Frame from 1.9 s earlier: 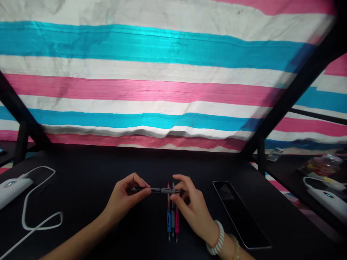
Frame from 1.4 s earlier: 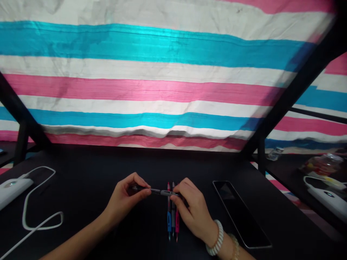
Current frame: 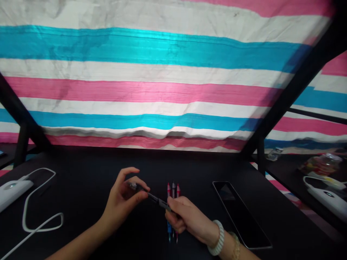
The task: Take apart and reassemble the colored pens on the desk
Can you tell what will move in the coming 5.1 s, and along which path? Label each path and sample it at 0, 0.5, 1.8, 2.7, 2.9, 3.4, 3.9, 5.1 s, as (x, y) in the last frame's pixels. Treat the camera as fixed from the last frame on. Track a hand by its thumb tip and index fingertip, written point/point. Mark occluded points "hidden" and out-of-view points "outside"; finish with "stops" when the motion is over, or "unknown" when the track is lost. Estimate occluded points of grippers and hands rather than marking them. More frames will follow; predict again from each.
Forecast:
black pen with gray grip: (155, 199) (137, 201) (124, 202) (120, 206) (134, 191) stops
red pen with blue grip: (169, 215) (169, 215) (169, 215) (169, 215) (169, 215) (169, 215) (158, 206) (159, 202)
left hand: (147, 189)/(140, 173) (141, 177)/(138, 165) (139, 175)/(136, 170) (137, 178)/(136, 173) (135, 180)/(136, 175) (152, 212)/(172, 210) (148, 201)/(161, 202) (155, 202)/(156, 204)
right hand: (168, 195)/(175, 223) (175, 187)/(166, 207) (174, 187)/(168, 205) (174, 186)/(170, 204) (175, 185)/(172, 202) (186, 178)/(181, 193) (173, 189)/(169, 198) (167, 203)/(167, 207)

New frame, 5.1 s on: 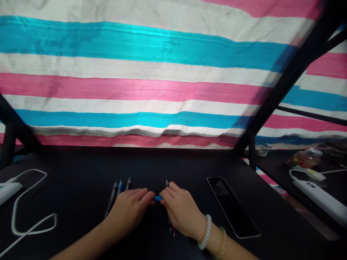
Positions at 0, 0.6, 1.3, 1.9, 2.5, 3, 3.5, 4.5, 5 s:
red pen with blue grip: (155, 199) (156, 203) (157, 203) (156, 200) (155, 197) (153, 196) (152, 194) (154, 191) (154, 191)
left hand: (151, 199)/(151, 201) (151, 202)/(151, 204) (152, 204)/(155, 200) (152, 205)/(152, 215) (152, 200)/(154, 196) (151, 200)/(155, 193) (149, 197)/(152, 190) (145, 193)/(150, 193) (144, 190)/(150, 191)
right hand: (163, 199)/(163, 204) (163, 206)/(160, 209) (164, 205)/(160, 208) (162, 207)/(160, 210) (157, 204)/(159, 188) (162, 197)/(162, 198) (163, 192)/(165, 195) (165, 188)/(165, 190) (162, 191)/(164, 196)

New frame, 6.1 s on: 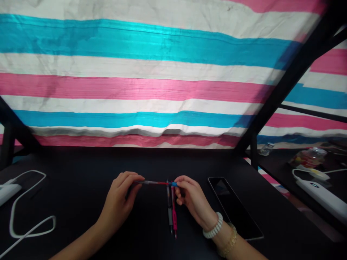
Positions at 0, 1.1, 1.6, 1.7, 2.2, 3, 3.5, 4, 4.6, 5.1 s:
red pen with blue grip: (158, 183) (163, 179) (160, 182) (159, 183) (157, 188) (155, 187) (154, 188) (153, 187) (154, 188) (155, 192)
left hand: (139, 184)/(144, 181) (141, 180)/(143, 176) (143, 182)/(139, 179) (144, 184)/(140, 181) (146, 187)/(140, 188) (147, 188)/(139, 191) (146, 188)/(138, 190) (145, 186)/(138, 189) (145, 186)/(137, 189) (146, 191)/(139, 191)
right hand: (177, 183)/(177, 183) (179, 180)/(180, 180) (178, 180)/(179, 181) (176, 182)/(178, 181) (168, 190)/(170, 187) (171, 189)/(167, 181) (171, 186)/(168, 193) (169, 188)/(167, 188) (170, 188)/(168, 192) (170, 186)/(175, 202)

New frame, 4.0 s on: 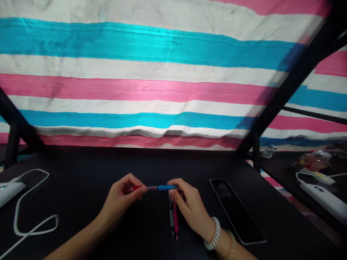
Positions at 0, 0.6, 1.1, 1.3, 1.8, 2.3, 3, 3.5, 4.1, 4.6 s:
red pen with blue grip: (155, 188) (155, 189) (157, 192) (157, 193) (158, 194) (140, 197) (139, 202) (134, 196) (131, 200) (131, 203)
left hand: (147, 186)/(139, 189) (147, 187)/(139, 189) (148, 191)/(141, 192) (147, 192)/(141, 193) (146, 194)/(141, 194) (138, 177)/(129, 166) (142, 180)/(136, 171) (139, 174)/(133, 166) (141, 178)/(137, 170) (141, 181)/(140, 171)
right hand: (171, 189)/(168, 190) (171, 190)/(170, 193) (171, 187)/(177, 203) (170, 186)/(178, 204) (169, 187)/(177, 205) (167, 189)/(158, 203) (168, 188)/(161, 199) (168, 187)/(163, 198) (168, 186)/(163, 198) (170, 184)/(165, 195)

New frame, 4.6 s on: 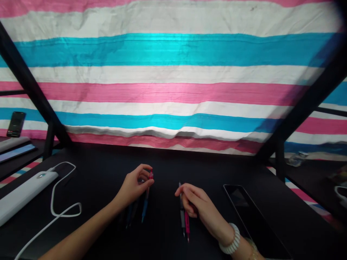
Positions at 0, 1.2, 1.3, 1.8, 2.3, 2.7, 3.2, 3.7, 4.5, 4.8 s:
red pen with blue grip: (146, 199) (152, 183) stops
black pen with gray grip: (182, 211) (171, 213) (171, 210) (169, 199) (166, 198) (168, 199) (166, 194) stops
left hand: (153, 180)/(152, 170) (170, 210)/(175, 211) (168, 206)/(175, 208) (164, 200)/(168, 192) (162, 198)/(159, 204) (161, 199)/(162, 206) (162, 196)/(166, 193) (163, 196)/(164, 191) (163, 195)/(165, 190) (159, 193)/(165, 193)
right hand: (182, 185)/(176, 196) (192, 177)/(187, 186) (188, 179)/(183, 188) (176, 200)/(177, 213) (177, 199)/(172, 201) (181, 198)/(171, 195) (177, 199)/(174, 188) (177, 197)/(177, 195) (178, 191)/(180, 201) (178, 192)/(180, 196)

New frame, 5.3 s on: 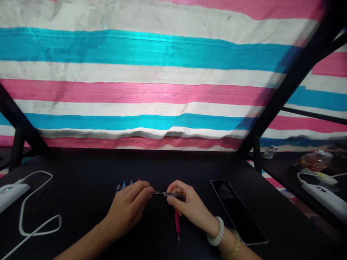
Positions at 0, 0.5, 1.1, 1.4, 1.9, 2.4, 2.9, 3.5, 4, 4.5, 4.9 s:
black pen with gray grip: (157, 193) (160, 188) (164, 183) (164, 183) (163, 185) (160, 192) (159, 192) (156, 187) (156, 191) (157, 193) (157, 197)
left hand: (148, 194)/(154, 191) (145, 187)/(151, 185) (148, 187)/(149, 183) (149, 189)/(149, 188) (148, 186)/(147, 182) (151, 191)/(148, 190) (152, 194)/(148, 194) (148, 187)/(144, 187) (150, 191)/(145, 191) (148, 192)/(146, 193) (146, 194)/(148, 201)
right hand: (166, 196)/(169, 195) (170, 190)/(170, 191) (178, 185)/(176, 184) (181, 181)/(181, 181) (181, 180)/(182, 182) (171, 194)/(170, 192) (170, 194)/(167, 187) (174, 189)/(171, 186) (173, 188)/(174, 200) (171, 192)/(178, 207) (169, 190)/(179, 208)

